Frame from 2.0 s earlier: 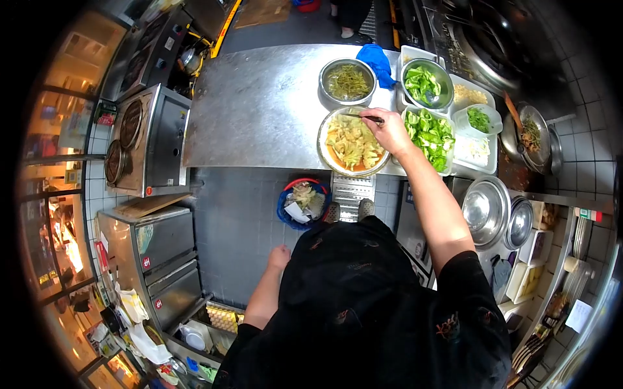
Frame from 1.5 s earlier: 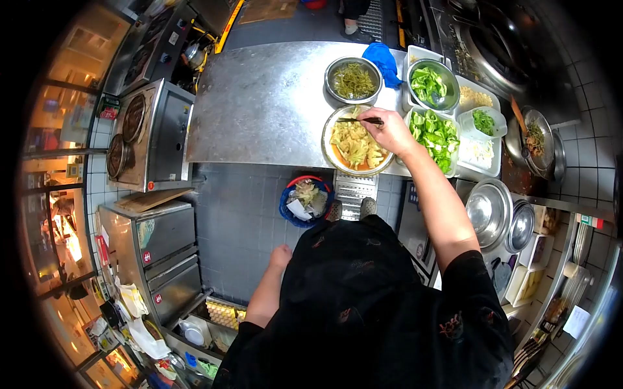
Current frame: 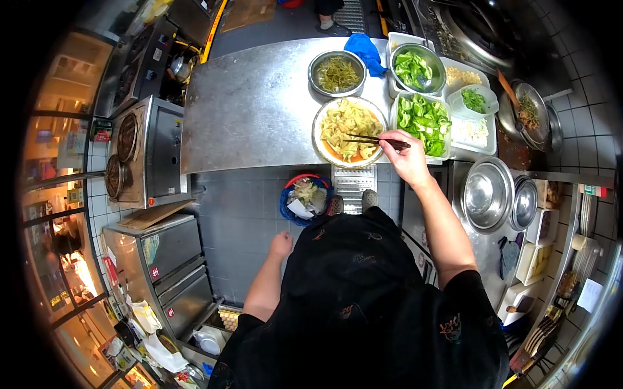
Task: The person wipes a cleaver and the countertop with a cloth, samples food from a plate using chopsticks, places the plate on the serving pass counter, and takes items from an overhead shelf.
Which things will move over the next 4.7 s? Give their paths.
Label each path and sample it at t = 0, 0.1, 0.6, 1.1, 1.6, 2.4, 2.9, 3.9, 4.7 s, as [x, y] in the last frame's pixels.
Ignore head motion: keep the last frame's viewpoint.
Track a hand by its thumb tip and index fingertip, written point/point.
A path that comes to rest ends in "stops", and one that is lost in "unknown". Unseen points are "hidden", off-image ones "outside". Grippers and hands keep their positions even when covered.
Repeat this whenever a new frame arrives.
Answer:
dark chopsticks: [376, 140] [376, 139] [387, 139] [390, 151] [386, 137] [544, 241] [573, 274] hidden hidden
left hand: [292, 237]/[288, 234] [292, 239]/[288, 236] [288, 241]/[286, 239] [284, 237]/[283, 235] [282, 238]/[279, 237] [308, 225]/[303, 222] [376, 227]/[371, 222] [360, 217]/[360, 217] [332, 161]/[332, 157]
right hand: [382, 144]/[380, 137] [383, 143]/[381, 137] [391, 145]/[388, 138] [402, 160]/[398, 151] [399, 142]/[398, 136] [494, 239]/[504, 231] [563, 271]/[565, 269] [546, 278]/[557, 272] [449, 276]/[452, 261]

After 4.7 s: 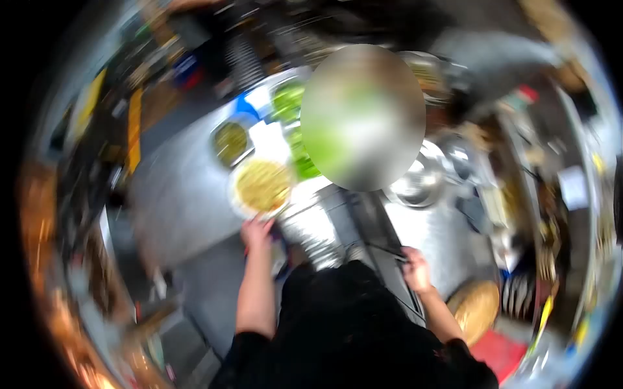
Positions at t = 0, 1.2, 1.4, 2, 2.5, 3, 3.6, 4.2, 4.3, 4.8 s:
round plate of stir-fried cabbage: [262, 187] [293, 284] [268, 298] [226, 337] [212, 364] [195, 387] outside outside outside [120, 379]
left hand: [259, 216]/[258, 213] [302, 307]/[288, 295] [280, 320]/[266, 311] [234, 357]/[229, 347] [227, 377]/[220, 370] outside outside outside outside [132, 387]/[130, 385]
right hand: [411, 264]/[405, 249] [435, 261]/[431, 251] [426, 264]/[424, 252] [371, 324]/[378, 306] [323, 356]/[329, 333] [268, 333]/[266, 322] [172, 352]/[163, 336] [138, 361]/[129, 354] [128, 360]/[119, 354] [85, 354]/[79, 350]

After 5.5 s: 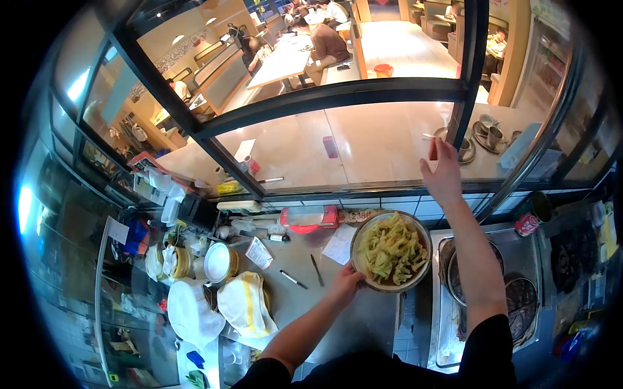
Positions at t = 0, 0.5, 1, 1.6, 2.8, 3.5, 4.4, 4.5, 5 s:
round plate of stir-fried cabbage: [391, 251] [410, 216] [399, 188] [391, 168] [375, 149] stops
sliding glass pane with red handle: [391, 144] [297, 150] [283, 154] [283, 154] [283, 154] [283, 154] [384, 143] stops
left hand: [365, 275]/[368, 260] [384, 244]/[386, 234] [381, 205]/[381, 194] [382, 190]/[378, 182] [370, 165]/[367, 161] [345, 167]/[329, 148] [447, 192]/[447, 160] [435, 229]/[442, 202] [294, 375]/[293, 369]
right hand: [423, 162]/[438, 138] [336, 174]/[353, 142] [390, 208]/[395, 185] [437, 296]/[443, 282] [449, 298]/[460, 283] [449, 301]/[456, 288] [405, 265]/[418, 218] [400, 272]/[413, 225] [335, 307]/[344, 252]

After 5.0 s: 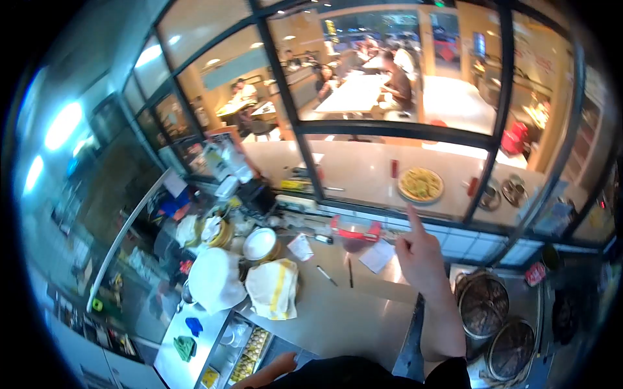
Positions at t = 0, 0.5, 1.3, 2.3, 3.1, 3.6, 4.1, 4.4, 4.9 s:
left hand: [295, 363]/[296, 358] [262, 384]/[261, 381] outside outside outside outside outside outside unknown
right hand: [399, 242]/[411, 207] [309, 274]/[313, 240] [253, 278]/[259, 267] [362, 178]/[362, 184] [215, 370]/[215, 359] outside outside outside unknown

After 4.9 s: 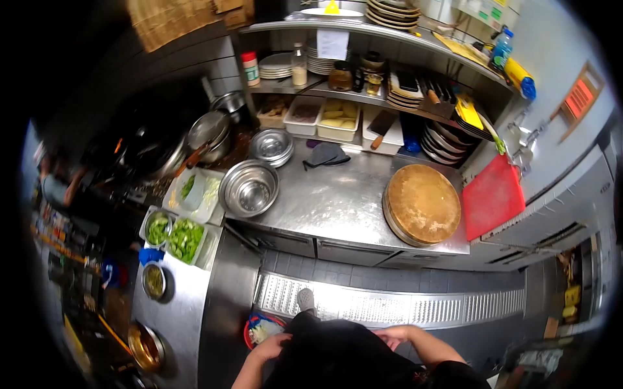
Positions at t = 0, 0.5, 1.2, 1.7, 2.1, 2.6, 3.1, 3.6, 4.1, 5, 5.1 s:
long rectangular patterned plate: hidden hidden [404, 83] [403, 78] [419, 72] [425, 88] [456, 166] [429, 201] [427, 177] stops
left hand: [289, 350]/[293, 338] [267, 280]/[271, 265] [304, 276]/[297, 270] [317, 276]/[308, 273] [316, 275]/[309, 272] [307, 280]/[300, 276] [293, 273]/[289, 267] [292, 278]/[287, 273] [295, 291]/[288, 289] [302, 297]/[296, 298] [304, 299]/[298, 300]
right hand: [372, 332]/[370, 342] [381, 228]/[377, 225] [416, 90]/[410, 97] [412, 81]/[407, 84] [430, 74]/[425, 73] [447, 92]/[438, 90] [491, 181]/[481, 169] [441, 228]/[436, 234] [394, 154]/[398, 148] [367, 85]/[388, 79] [367, 84]/[386, 78]

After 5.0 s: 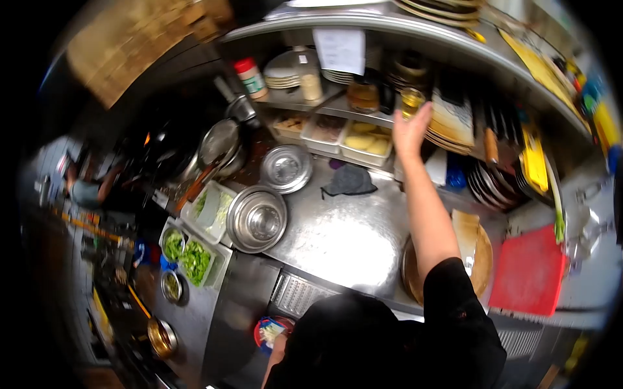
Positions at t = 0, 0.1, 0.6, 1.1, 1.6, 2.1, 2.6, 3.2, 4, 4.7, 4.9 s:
small glass of tea: [411, 103] [410, 101] [415, 106] [334, 165] [196, 373] [172, 375] [181, 388] outside outside outside [222, 388]
left hand: [296, 335]/[292, 332] [297, 336]/[293, 333] [298, 339]/[295, 338] [289, 337]/[288, 335] [291, 340]/[289, 337] [286, 339]/[283, 336] [282, 333]/[282, 333] [287, 340]/[284, 333] [285, 339]/[283, 333] [285, 332]/[284, 330] [285, 331]/[284, 330]
right hand: [398, 112]/[430, 103] [399, 108]/[429, 99] [399, 109]/[427, 98] [308, 198]/[318, 144] outside/[143, 313] [165, 384]/[135, 358] outside outside outside/[165, 384] outside outside

